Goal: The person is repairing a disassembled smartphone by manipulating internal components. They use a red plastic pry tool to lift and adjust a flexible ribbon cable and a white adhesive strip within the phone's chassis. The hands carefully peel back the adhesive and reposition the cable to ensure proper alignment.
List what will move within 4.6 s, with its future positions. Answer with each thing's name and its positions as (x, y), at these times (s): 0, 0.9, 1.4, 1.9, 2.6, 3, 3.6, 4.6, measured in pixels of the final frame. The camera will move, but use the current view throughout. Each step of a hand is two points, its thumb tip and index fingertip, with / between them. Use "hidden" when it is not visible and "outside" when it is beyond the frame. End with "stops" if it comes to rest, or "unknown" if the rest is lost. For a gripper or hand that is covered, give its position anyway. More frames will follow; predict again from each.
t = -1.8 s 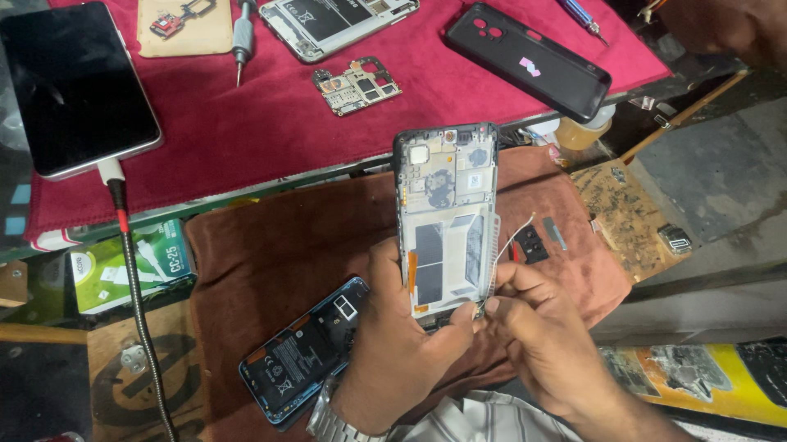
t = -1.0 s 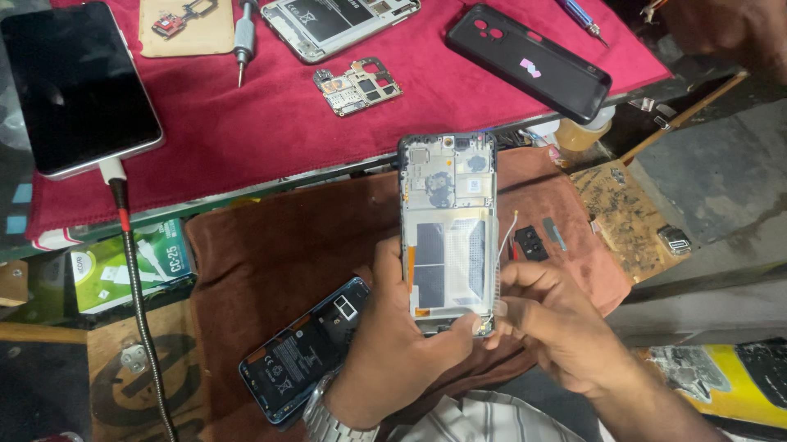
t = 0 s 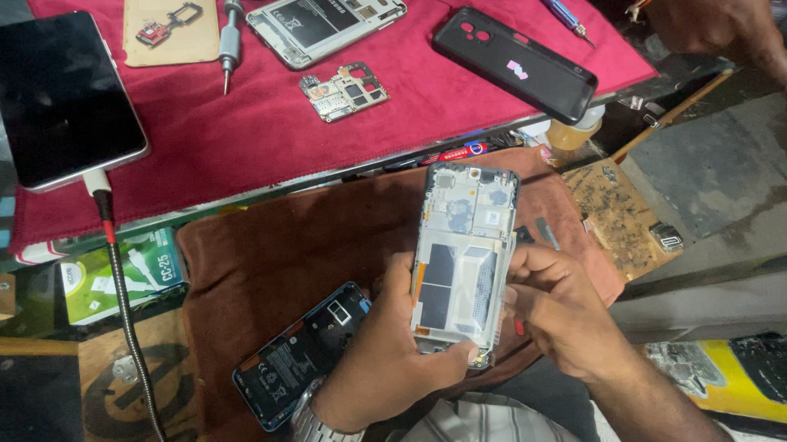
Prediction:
silver phone chassis: (462, 260) (461, 262) (471, 267) (447, 259) (463, 266) (467, 267) (467, 272) (470, 275)
left hand: (470, 347)/(438, 271) (472, 350)/(445, 271) (473, 354)/(450, 279) (482, 331)/(428, 238) (476, 335)/(434, 261) (476, 339)/(433, 261) (470, 344)/(431, 271) (472, 348)/(435, 276)
right hand: (503, 297)/(491, 280) (505, 309)/(494, 292) (505, 321)/(509, 304) (485, 316)/(483, 304) (489, 326)/(494, 315) (492, 316)/(495, 313) (495, 303)/(497, 294) (502, 295)/(505, 304)

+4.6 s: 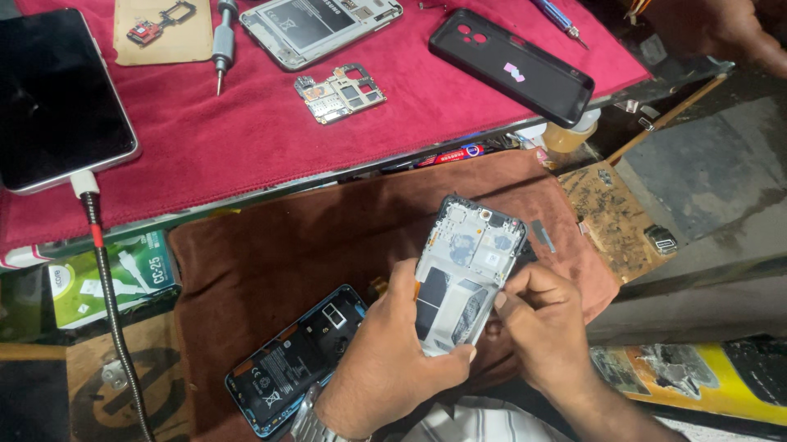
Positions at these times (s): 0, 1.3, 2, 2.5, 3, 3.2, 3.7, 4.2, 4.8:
silver phone chassis: (467, 277) (462, 273) (461, 277) (462, 277) (460, 274) (447, 269) (371, 243) (377, 226) (358, 225)
left hand: (470, 351)/(432, 278) (470, 344)/(429, 275) (466, 345)/(426, 278) (467, 348)/(428, 278) (464, 342)/(424, 263) (465, 341)/(432, 263) (412, 302)/(374, 237) (401, 313)/(368, 234) (380, 318)/(349, 220)
right hand: (499, 297)/(502, 306) (487, 309)/(493, 298) (487, 302)/(494, 302) (491, 301)/(488, 299) (478, 323)/(481, 295) (488, 307)/(480, 290) (511, 274)/(514, 263) (480, 292)/(489, 287) (453, 326)/(441, 301)

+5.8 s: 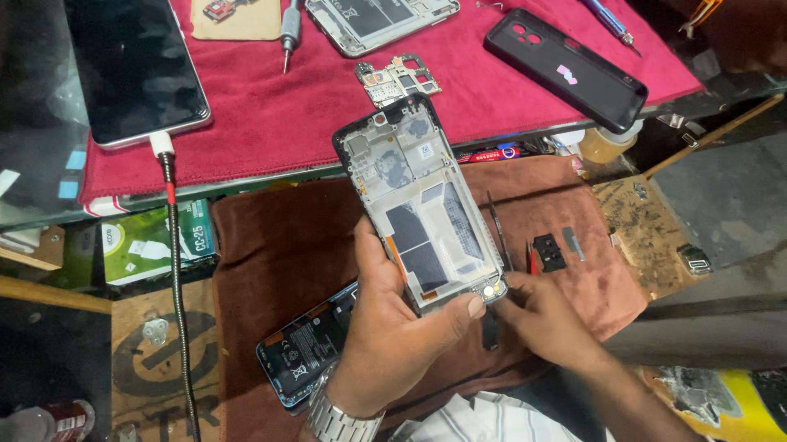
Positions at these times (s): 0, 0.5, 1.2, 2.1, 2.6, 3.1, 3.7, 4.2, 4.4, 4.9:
silver phone chassis: (422, 206) (427, 206) (451, 229) (474, 242) (441, 232) (429, 219) (447, 225) (468, 233) (473, 235) (430, 223)
white antenna cable with small circuit board: hidden hidden hidden (511, 269) (507, 312) (482, 252) (490, 251) (497, 245) (500, 241) (530, 277)
left hand: (478, 302)/(414, 206) (451, 302)/(413, 209) (488, 287)/(448, 225) (478, 280)/(451, 230) (457, 263)/(423, 221) (449, 254)/(424, 213) (454, 262)/(433, 220) (459, 274)/(445, 227) (460, 276)/(446, 227) (438, 261)/(413, 219)
right hand: (488, 300)/(474, 293) (525, 303)/(522, 282) (496, 332)/(478, 302) (539, 293)/(528, 286) (547, 326)/(534, 324) (505, 324)/(510, 297) (478, 325)/(485, 296) (471, 327)/(479, 298) (465, 325)/(475, 296) (491, 335)/(486, 321)

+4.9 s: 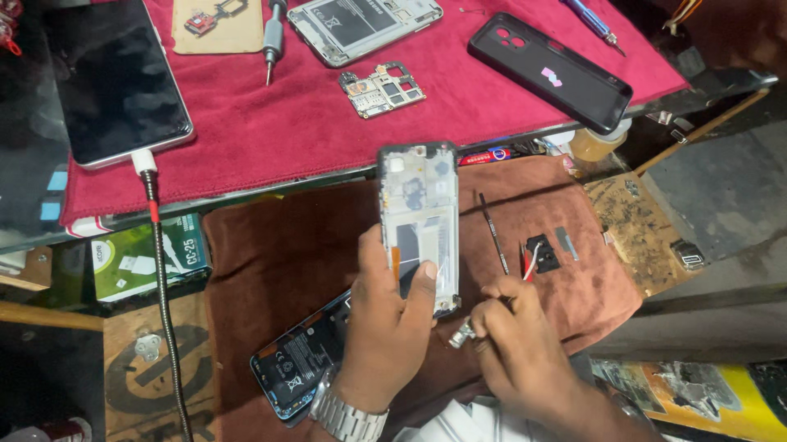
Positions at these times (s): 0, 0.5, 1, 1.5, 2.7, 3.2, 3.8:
silver phone chassis: (421, 228) (422, 222) (423, 225) (343, 197) (452, 271) (445, 290) (457, 277)
white antenna cable with small circuit board: (523, 279) (484, 275) (485, 277) (483, 279) hidden hidden (492, 264)
left hand: (429, 267)/(403, 225) (441, 289)/(408, 219) (439, 288)/(409, 217) (382, 258)/(346, 209) (428, 282)/(464, 250) (400, 272)/(475, 288) (420, 280)/(459, 288)
right hand: (486, 338)/(480, 324) (496, 311)/(493, 303) (493, 314)/(488, 306) (475, 299)/(473, 288) (471, 283)/(485, 278) (470, 309)/(475, 316) (474, 339)/(470, 325)

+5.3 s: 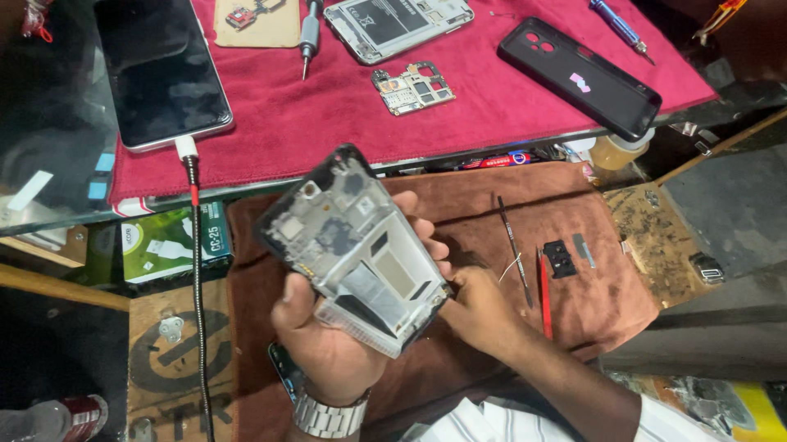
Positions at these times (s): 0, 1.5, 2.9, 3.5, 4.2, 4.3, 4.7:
silver phone chassis: (358, 250) (481, 268) (533, 247) (526, 248) (531, 249) stops
black and orange ribbon cable: hidden (563, 289) (578, 305) (545, 313) (532, 305) stops
left hand: (282, 280)/(392, 200) (433, 276)/(461, 226) (473, 297)/(465, 223) (483, 315)/(484, 251) (487, 325)/(482, 266) stops
right hand: (430, 300)/(435, 298) (572, 312)/(558, 275) (558, 307)/(559, 278) (527, 311)/(525, 294) (515, 304)/(518, 292) stops

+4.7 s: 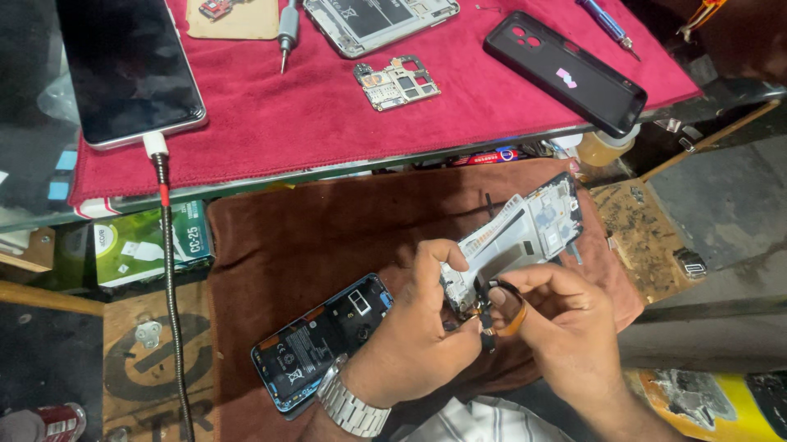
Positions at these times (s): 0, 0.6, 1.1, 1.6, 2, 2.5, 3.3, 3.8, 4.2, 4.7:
silver phone chassis: (515, 243) (524, 244) (520, 246) (524, 251) (533, 252) (536, 240) (521, 222) (517, 217) (515, 221) (535, 244)
black and orange ribbon cable: (519, 303) (522, 310) (523, 305) (520, 317) (521, 318) (513, 312) (510, 293) (482, 278) (480, 284) (486, 296)
left hand: (472, 326)/(462, 263) (459, 328)/(470, 268) (456, 328)/(471, 266) (476, 331)/(471, 269) (476, 327)/(471, 275) (475, 319)/(457, 268) (476, 329)/(451, 263) (465, 308)/(437, 246) (470, 309)/(437, 247) (476, 311)/(442, 216)
right hand: (500, 300)/(500, 285) (506, 306)/(507, 293) (506, 303)/(510, 292) (504, 317)/(512, 306) (507, 318)/(516, 307) (509, 330)/(538, 286) (529, 307)/(534, 281) (516, 318)/(515, 293) (515, 319)/(515, 292) (550, 272)/(530, 256)

